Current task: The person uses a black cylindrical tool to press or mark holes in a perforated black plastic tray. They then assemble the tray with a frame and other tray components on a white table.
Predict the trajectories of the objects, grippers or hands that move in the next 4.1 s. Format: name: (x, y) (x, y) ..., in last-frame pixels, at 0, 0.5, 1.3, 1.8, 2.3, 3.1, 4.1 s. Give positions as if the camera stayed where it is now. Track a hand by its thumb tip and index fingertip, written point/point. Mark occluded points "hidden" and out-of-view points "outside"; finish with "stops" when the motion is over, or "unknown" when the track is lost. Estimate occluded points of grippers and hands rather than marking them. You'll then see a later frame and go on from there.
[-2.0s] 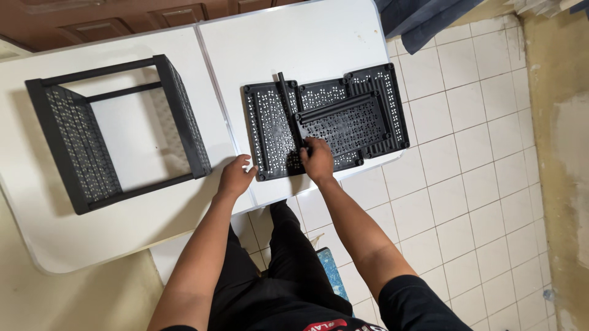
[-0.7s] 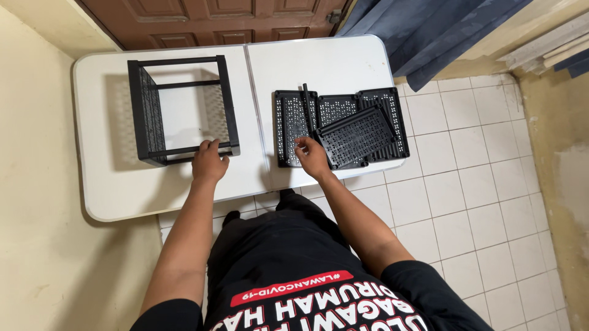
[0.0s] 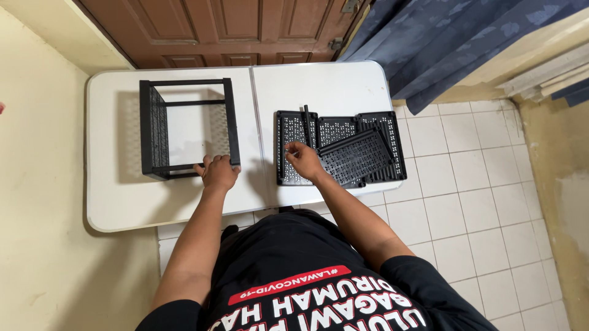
black two-tier plastic rack: (190, 128) (190, 133) (186, 139) (189, 142) (206, 137) (204, 131) (191, 123)
left hand: (238, 169)/(230, 163) (239, 175)/(231, 165) (239, 181)/(228, 174) (214, 170)/(205, 160) (173, 176)/(156, 159) (167, 158)/(154, 147) (164, 154)/(171, 135)
right hand: (287, 154)/(286, 148) (297, 156)/(295, 150) (306, 159)/(304, 153) (277, 157)/(276, 148) (235, 164)/(254, 140) (240, 158)/(253, 143) (212, 101)/(239, 93)

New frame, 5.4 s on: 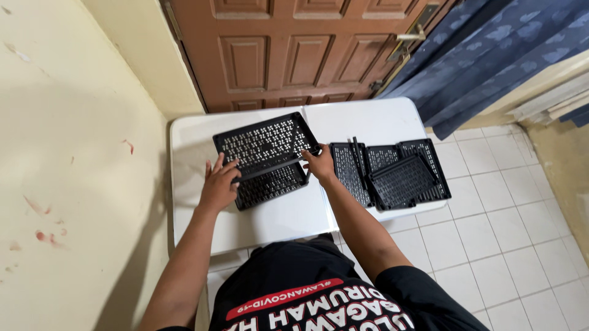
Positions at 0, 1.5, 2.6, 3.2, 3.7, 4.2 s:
left hand: (235, 184)/(238, 179) (246, 176)/(221, 149) (245, 182)/(214, 154) (242, 186)/(211, 158) (244, 185)/(210, 153) (246, 181)/(215, 152)
right hand: (303, 151)/(315, 147) (302, 167)/(316, 158) (281, 172)/(286, 147) (298, 166)/(305, 144) (298, 166)/(306, 143) (302, 162)/(311, 139)

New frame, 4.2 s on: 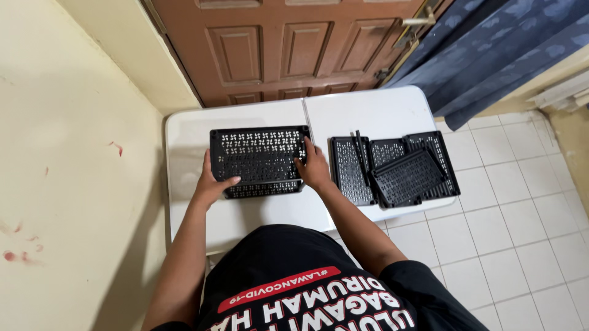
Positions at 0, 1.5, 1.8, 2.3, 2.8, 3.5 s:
black two-tier plastic rack: (260, 160) (251, 143) (261, 140) (263, 141) (270, 141) (281, 168)
left hand: (238, 180)/(207, 149) (264, 162)/(255, 164) (273, 153)/(268, 158) (281, 166)/(285, 146) (259, 152)/(253, 129) (256, 157)/(253, 135)
right hand: (296, 161)/(306, 136) (275, 151)/(274, 137) (282, 148)/(291, 125) (278, 138)/(290, 126) (283, 129)/(281, 136) (264, 151)/(273, 155)

